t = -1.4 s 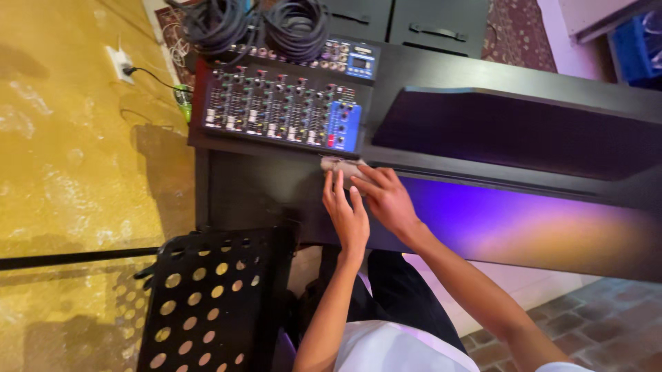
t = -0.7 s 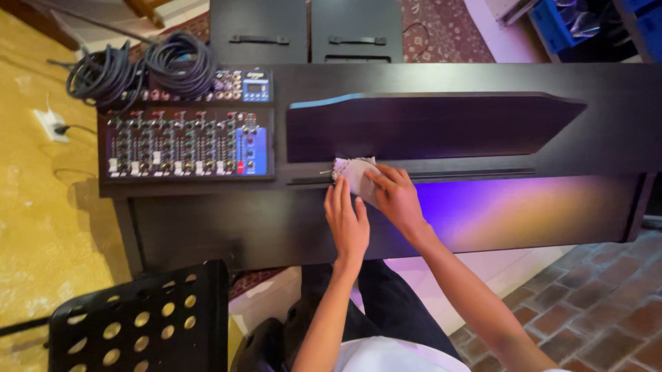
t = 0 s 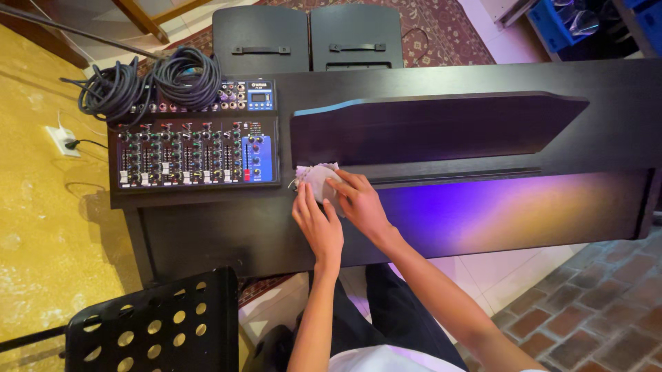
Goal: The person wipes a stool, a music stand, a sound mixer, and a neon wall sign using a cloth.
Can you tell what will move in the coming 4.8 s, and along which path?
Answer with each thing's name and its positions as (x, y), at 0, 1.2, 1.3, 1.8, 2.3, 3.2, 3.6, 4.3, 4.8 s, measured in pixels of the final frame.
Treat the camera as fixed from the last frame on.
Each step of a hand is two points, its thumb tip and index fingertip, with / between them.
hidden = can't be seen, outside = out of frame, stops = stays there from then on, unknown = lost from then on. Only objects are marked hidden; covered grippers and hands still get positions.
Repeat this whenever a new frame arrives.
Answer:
white cleaning cloth: (318, 181) (348, 202) (347, 221) (339, 291) (293, 364) outside outside outside outside
left hand: (326, 202)/(308, 184) (347, 214)/(333, 207) (341, 223)/(329, 217) (325, 299)/(321, 281) (293, 366)/(271, 360) outside outside outside outside
right hand: (341, 194)/(330, 180) (374, 219)/(363, 205) (373, 226)/(363, 212) (341, 275)/(330, 260) (294, 349)/(277, 332) outside outside outside outside

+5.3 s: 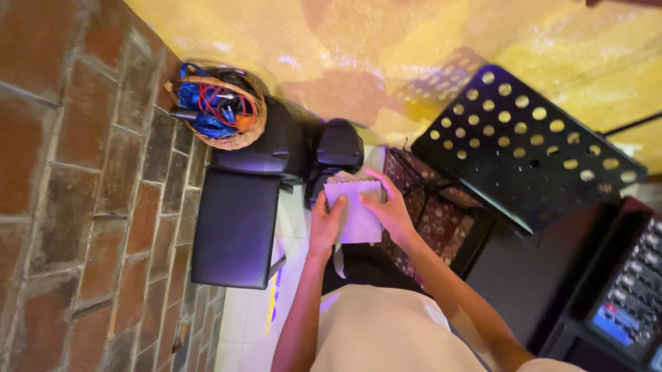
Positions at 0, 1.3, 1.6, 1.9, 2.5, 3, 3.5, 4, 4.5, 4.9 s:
white cleaning cloth: (354, 209) (279, 210) (307, 208) (369, 225) (429, 287) (426, 340) (435, 364) (435, 333) (375, 229) (354, 194)
left hand: (343, 196)/(341, 185) (268, 202)/(268, 194) (303, 204)/(298, 184) (361, 221)/(357, 189) (422, 281)/(433, 272) (427, 330)/(438, 328) (432, 359)/(446, 355) (428, 326)/(438, 312) (362, 231)/(367, 216) (341, 200)/(347, 186)
right hand: (358, 198)/(363, 170) (286, 206)/(293, 175) (323, 204)/(336, 178) (387, 228)/(402, 206) (440, 302)/(444, 291) (434, 360)/(442, 353) outside (442, 351)/(450, 342) (383, 242)/(392, 227) (354, 203)/(365, 187)

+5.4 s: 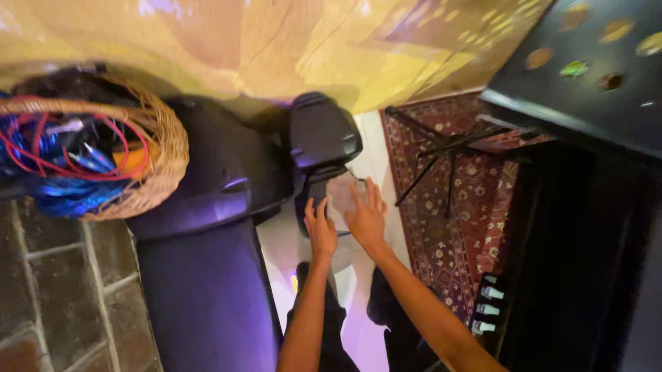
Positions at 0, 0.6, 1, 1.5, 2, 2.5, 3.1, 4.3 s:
white cleaning cloth: (346, 196) (333, 186) (351, 198) (341, 216) (343, 151) (330, 129) (337, 116) (334, 123)
left hand: (330, 221)/(326, 200) (319, 225)/(309, 208) (315, 229)/(309, 210) (313, 228)/(307, 220) (317, 177)/(315, 167) (312, 159)/(308, 154) (305, 158)/(304, 152) (307, 152)/(303, 154)
right hand: (352, 213)/(354, 189) (325, 198)/(326, 175) (348, 217)/(344, 196) (344, 239)/(330, 222) (348, 169)/(346, 141) (333, 143)/(338, 121) (339, 126)/(349, 103) (330, 145)/(326, 121)

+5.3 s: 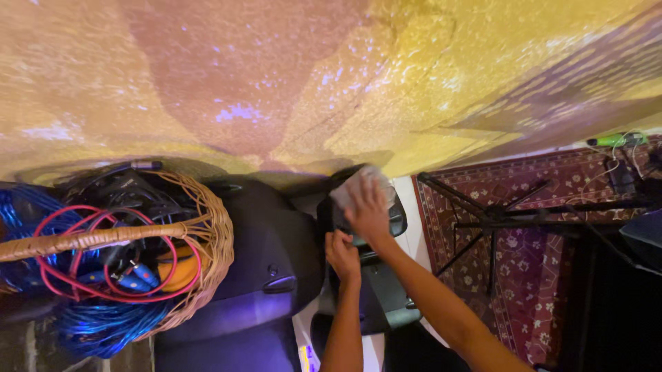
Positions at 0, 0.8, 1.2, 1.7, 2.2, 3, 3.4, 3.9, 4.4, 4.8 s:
white cleaning cloth: (361, 191) (378, 290) (397, 288) (385, 304) (255, 318) (262, 239) (248, 294) (279, 250) outside (146, 320)
left hand: (349, 239)/(346, 239) (350, 309)/(344, 295) (358, 314)/(346, 299) (346, 328)/(342, 306) (216, 352)/(204, 340) (225, 331)/(215, 326) (224, 332)/(211, 324) (228, 330)/(216, 321) (86, 363)/(40, 361) (81, 349)/(57, 333)
right hand: (351, 204)/(355, 178) (372, 316)/(366, 294) (397, 310)/(399, 287) (377, 333)/(368, 309) (260, 354)/(243, 336) (262, 248)/(272, 217) (248, 323)/(239, 288) (279, 255)/(294, 232) outside (192, 334)/(133, 326)

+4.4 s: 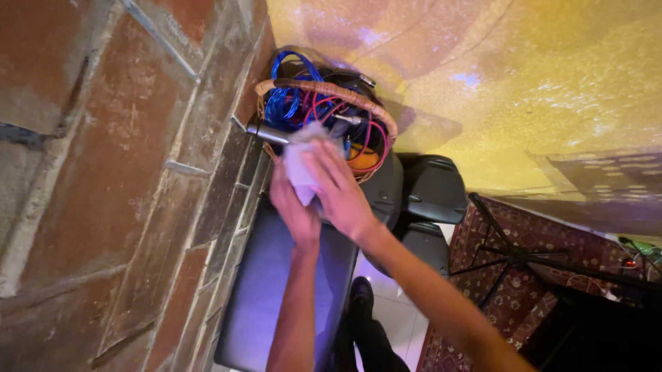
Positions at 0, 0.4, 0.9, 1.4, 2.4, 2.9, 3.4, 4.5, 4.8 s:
white cleaning cloth: (307, 160) (342, 175) (312, 166) (349, 107) (299, 66) (264, 60) (386, 126) (348, 169) (374, 162)
left hand: (303, 180)/(283, 164) (294, 172)/(287, 155) (293, 175)/(285, 156) (293, 170)/(286, 153) (287, 166)/(286, 150) (289, 166)/(283, 150) (294, 169)/(286, 148) (309, 172)/(293, 160) (325, 188)/(304, 177)
right hand: (320, 181)/(316, 155) (357, 198)/(344, 173) (329, 193)/(310, 169) (361, 133)/(359, 94) (317, 92)/(304, 48) (291, 103)/(260, 64) (400, 149)/(408, 112) (373, 198)/(358, 171) (374, 179)/(390, 154)

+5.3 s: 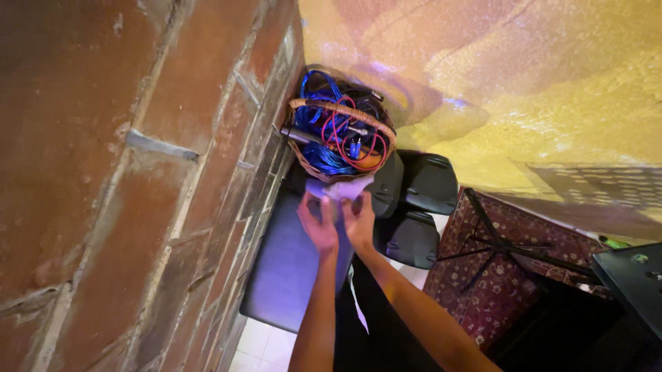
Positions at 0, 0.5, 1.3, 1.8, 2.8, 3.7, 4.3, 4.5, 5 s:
white cleaning cloth: (346, 189) (274, 195) (316, 177) (309, 177) (357, 200) (385, 171) (395, 156) (390, 174) (391, 105)
left hand: (324, 197)/(309, 190) (303, 202)/(285, 192) (354, 194)/(326, 181) (319, 179)/(313, 167) (365, 197)/(354, 184) (369, 176)/(370, 171) (375, 169)/(371, 170) (383, 166)/(380, 159) (399, 135)/(393, 132)
right hand: (345, 200)/(351, 195) (351, 190)/(342, 169) (323, 169)/(322, 144) (326, 169)/(323, 145) (355, 182)/(348, 161) (376, 186)/(394, 171) (389, 175)/(396, 158) (388, 192)/(393, 177) (399, 124)/(404, 107)

